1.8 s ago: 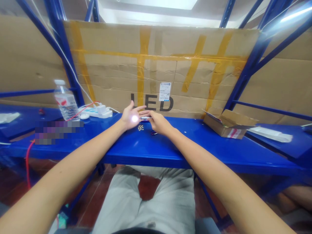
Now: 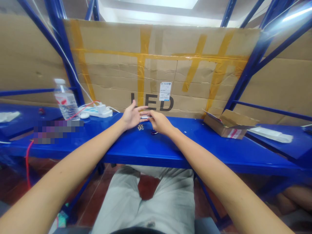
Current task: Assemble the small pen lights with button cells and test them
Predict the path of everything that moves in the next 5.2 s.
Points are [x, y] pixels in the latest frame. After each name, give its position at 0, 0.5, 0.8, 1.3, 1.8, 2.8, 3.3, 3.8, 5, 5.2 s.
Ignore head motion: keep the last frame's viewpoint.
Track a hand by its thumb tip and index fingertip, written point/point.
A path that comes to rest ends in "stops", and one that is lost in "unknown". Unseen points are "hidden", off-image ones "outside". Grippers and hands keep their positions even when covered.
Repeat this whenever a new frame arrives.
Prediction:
left hand: [136, 99]/[150, 107] [136, 100]/[150, 107] [136, 100]/[150, 108] [137, 100]/[150, 108] [136, 100]/[150, 108] [150, 117]/[148, 117] [144, 122]/[143, 122] [144, 122]/[143, 122] [143, 121]/[145, 121] [143, 121]/[145, 121]
right hand: [149, 118]/[147, 118] [149, 118]/[147, 117] [150, 118]/[147, 117] [152, 119]/[146, 116] [151, 119]/[146, 116] [152, 118]/[151, 112] [154, 121]/[153, 122] [150, 122]/[153, 127] [151, 116]/[153, 123] [151, 116]/[153, 123]

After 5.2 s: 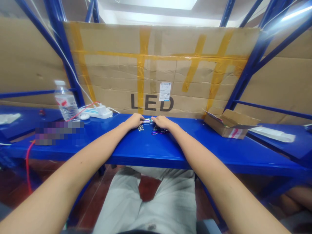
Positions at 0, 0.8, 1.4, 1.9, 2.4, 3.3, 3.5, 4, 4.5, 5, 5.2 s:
left hand: [144, 122]/[146, 121] [145, 121]/[146, 119] [130, 121]/[128, 122] [130, 126]/[132, 125] [148, 116]/[145, 115] [137, 125]/[138, 126] [136, 126]/[137, 127] [137, 125]/[139, 126] [150, 119]/[151, 119] stops
right hand: [151, 117]/[154, 124] [152, 116]/[154, 123] [156, 114]/[157, 122] [156, 115]/[157, 123] [148, 121]/[148, 120] [151, 123]/[151, 123] [150, 125]/[148, 124] [150, 128]/[148, 127] [152, 122]/[149, 121] [152, 121]/[149, 119] [152, 120]/[149, 118]

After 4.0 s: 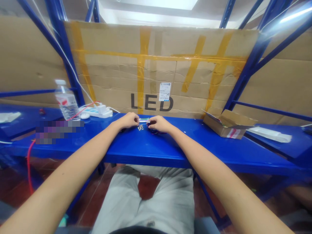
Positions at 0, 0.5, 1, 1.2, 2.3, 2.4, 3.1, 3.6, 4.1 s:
left hand: [137, 124]/[139, 125] [150, 119]/[151, 119] [151, 119]/[152, 118] [150, 119]/[151, 118] [149, 121]/[149, 118] [149, 121]/[149, 119] [153, 127]/[152, 125] [148, 126]/[152, 123] [150, 124]/[150, 120]
right hand: [149, 127]/[147, 127] [151, 121]/[148, 121] [151, 120]/[148, 119] [152, 120]/[149, 118] [153, 116]/[153, 114] [152, 116]/[153, 114] [150, 116]/[150, 117] [153, 114]/[154, 116] [154, 116]/[154, 116]

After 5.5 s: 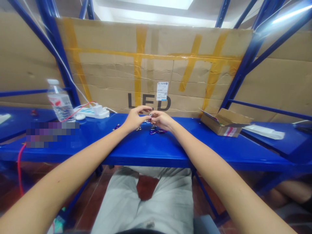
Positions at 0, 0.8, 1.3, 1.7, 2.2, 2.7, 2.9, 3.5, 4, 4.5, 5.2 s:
left hand: [150, 117]/[152, 110] [145, 121]/[145, 119] [149, 124]/[146, 120] [148, 121]/[146, 118] [144, 120]/[146, 120] [146, 118]/[148, 116] [146, 118]/[148, 117] [146, 118]/[147, 117] [146, 117]/[148, 118] [150, 118]/[150, 115] [138, 120]/[140, 121]
right hand: [152, 121]/[150, 115] [151, 117]/[150, 115] [152, 117]/[150, 117] [152, 118]/[151, 116] [152, 118]/[151, 117] [153, 118]/[152, 115] [153, 117]/[152, 114] [152, 114]/[152, 113] [151, 115]/[152, 113] [154, 119]/[154, 114] [147, 124]/[150, 118]

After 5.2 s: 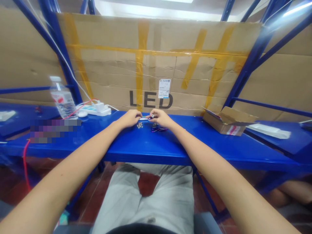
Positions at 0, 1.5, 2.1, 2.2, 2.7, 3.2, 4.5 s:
left hand: [140, 117]/[142, 119] [144, 124]/[143, 124] [150, 120]/[150, 119] [150, 120]/[151, 119] [151, 121]/[152, 118] [137, 123]/[141, 124] [132, 124]/[134, 125]
right hand: [149, 122]/[152, 116] [152, 125]/[148, 123] [152, 125]/[150, 122] [151, 125]/[150, 122] [151, 124]/[150, 121] [150, 122]/[147, 116] [150, 126]/[149, 123]

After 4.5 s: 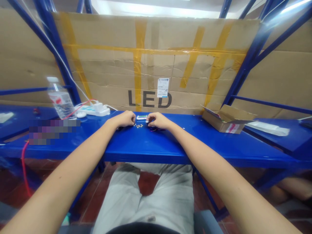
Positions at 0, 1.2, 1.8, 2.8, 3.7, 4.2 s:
purple pen light: [148, 121] [147, 117] [143, 116] [147, 114] [149, 117] [151, 116]
left hand: [131, 124]/[133, 124] [146, 114]/[144, 110] [145, 113]/[143, 110] [149, 116]/[150, 115] [148, 118]/[147, 120] [150, 115]/[149, 120]
right hand: [149, 126]/[147, 123] [151, 118]/[147, 114] [158, 124]/[156, 125] [152, 113]/[150, 115] [152, 117]/[153, 120] [154, 115]/[155, 118]

